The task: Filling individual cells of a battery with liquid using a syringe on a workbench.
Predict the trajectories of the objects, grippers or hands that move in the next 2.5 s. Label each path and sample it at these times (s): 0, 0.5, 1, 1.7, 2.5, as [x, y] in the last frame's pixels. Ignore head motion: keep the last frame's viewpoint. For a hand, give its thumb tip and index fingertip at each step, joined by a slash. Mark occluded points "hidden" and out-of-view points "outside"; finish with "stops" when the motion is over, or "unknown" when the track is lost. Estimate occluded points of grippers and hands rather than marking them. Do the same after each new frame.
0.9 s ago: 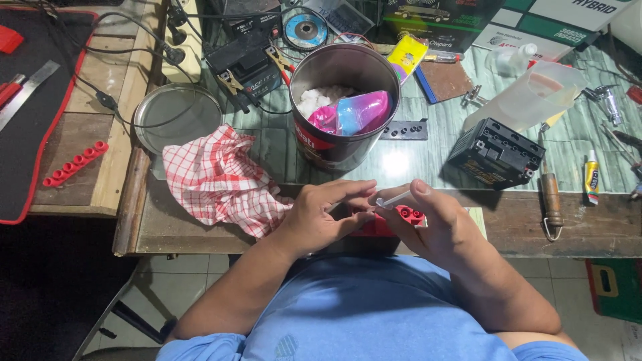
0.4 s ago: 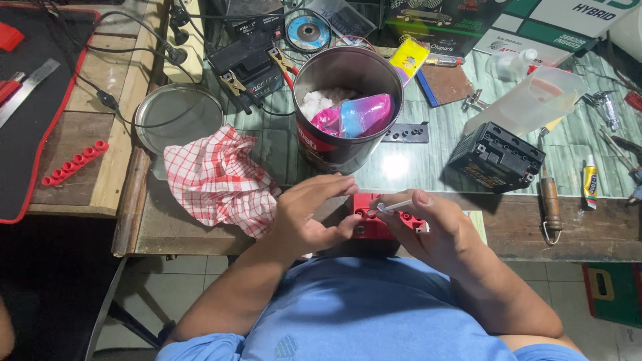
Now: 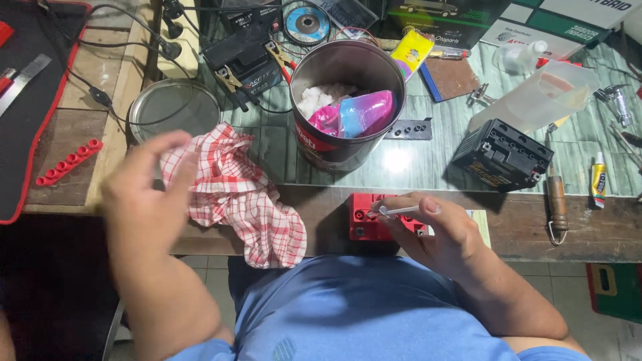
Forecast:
thin clear syringe: [398, 211] [398, 207] [398, 206] [410, 204] [425, 41]
red battery cap strip: [69, 162] [75, 149] [307, 189] [286, 170] [286, 170]
left hand: [181, 161]/[177, 144] [88, 162]/[83, 149] [289, 200]/[296, 192] [351, 254]/[357, 183] [356, 247]/[357, 197]
right hand: [385, 222]/[422, 201] [390, 223]/[429, 197] [392, 221]/[431, 185] [395, 213]/[457, 174] [413, 46]/outside

